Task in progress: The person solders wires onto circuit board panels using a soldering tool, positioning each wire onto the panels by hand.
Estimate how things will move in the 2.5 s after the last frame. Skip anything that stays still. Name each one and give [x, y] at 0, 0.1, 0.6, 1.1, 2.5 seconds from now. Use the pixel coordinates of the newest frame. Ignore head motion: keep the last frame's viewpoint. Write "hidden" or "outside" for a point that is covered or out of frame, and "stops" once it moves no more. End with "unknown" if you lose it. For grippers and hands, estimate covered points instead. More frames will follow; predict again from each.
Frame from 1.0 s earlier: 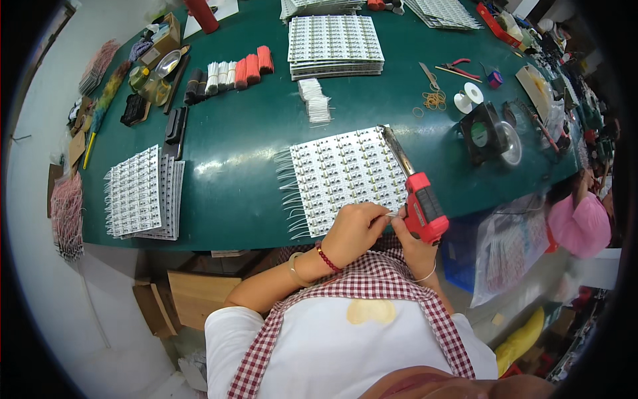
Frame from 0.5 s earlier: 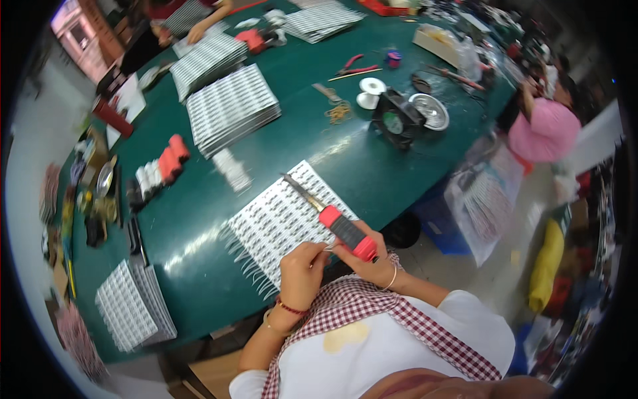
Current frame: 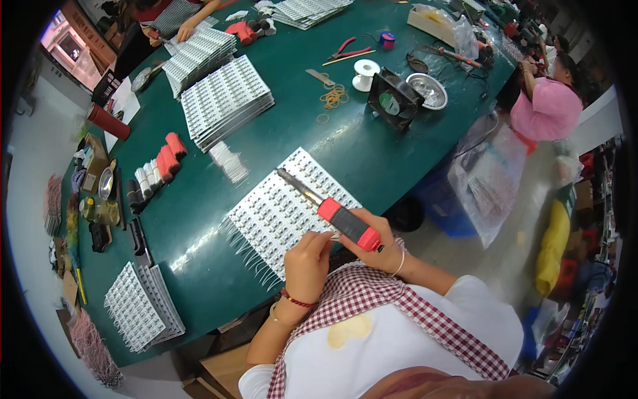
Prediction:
red soldering gun: [340, 216] [341, 215] [340, 210] [332, 218] [351, 200]

